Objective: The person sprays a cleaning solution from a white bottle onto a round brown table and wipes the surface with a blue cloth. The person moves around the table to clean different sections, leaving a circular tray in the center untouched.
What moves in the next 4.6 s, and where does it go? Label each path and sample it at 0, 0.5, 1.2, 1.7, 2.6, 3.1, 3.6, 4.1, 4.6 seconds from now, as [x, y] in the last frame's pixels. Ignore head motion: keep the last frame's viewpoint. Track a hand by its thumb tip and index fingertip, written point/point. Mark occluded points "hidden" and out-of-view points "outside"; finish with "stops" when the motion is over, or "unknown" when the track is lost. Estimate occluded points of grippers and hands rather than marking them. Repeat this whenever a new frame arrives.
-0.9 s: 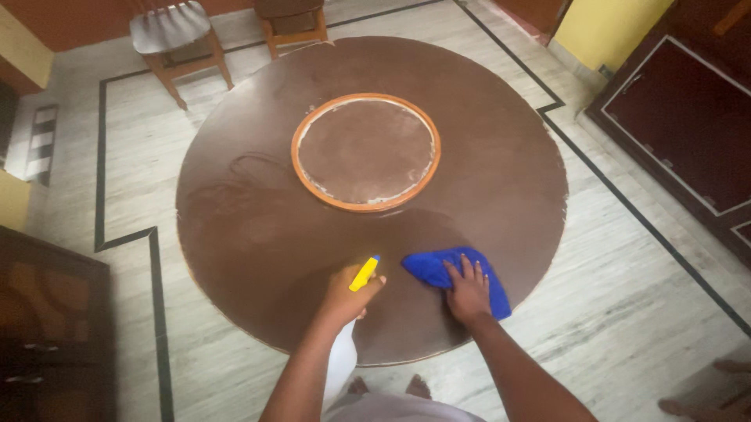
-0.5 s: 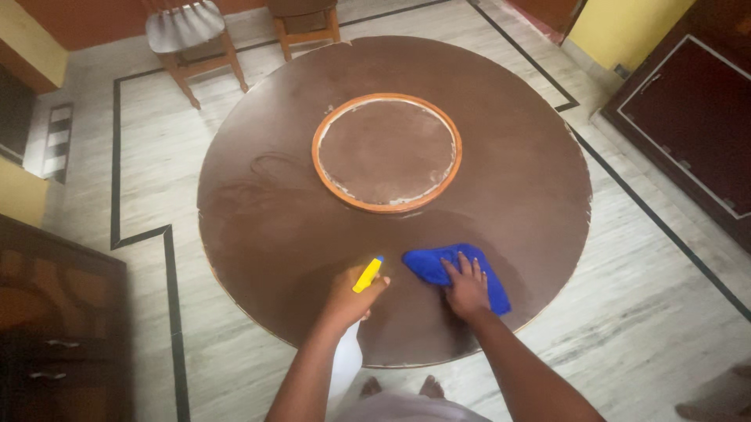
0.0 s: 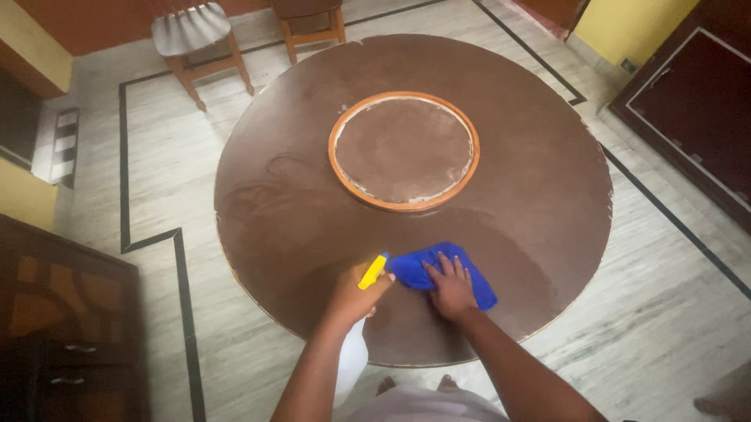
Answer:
white spray bottle with yellow nozzle: [356, 332] [360, 335] [436, 325] [475, 315] [488, 309] [474, 314] [449, 321] [429, 333] [460, 319]
blue cloth: [444, 271] [425, 289] [476, 298] [512, 278] [544, 247] [550, 232] [541, 234] [505, 257] [504, 281]
left hand: [391, 276]/[382, 276] [396, 280]/[389, 282] [468, 269]/[460, 274] [504, 262]/[495, 265] [512, 251]/[500, 255] [496, 255]/[483, 256] [471, 263]/[461, 268] [456, 274]/[445, 277] [491, 265]/[481, 270]
right hand: [435, 291]/[425, 262] [413, 316]/[398, 283] [466, 326]/[442, 305] [508, 305]/[487, 278] [542, 263]/[528, 240] [547, 248]/[536, 221] [535, 251]/[528, 224] [498, 277]/[491, 248] [501, 312]/[480, 280]

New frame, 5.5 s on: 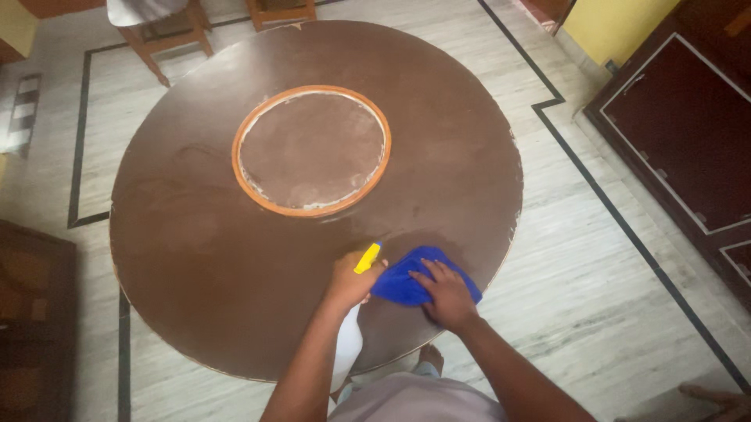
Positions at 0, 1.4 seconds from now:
white spray bottle with yellow nozzle: [351, 318] [338, 329]
left hand: [385, 261]/[379, 273] [359, 265]/[355, 274]

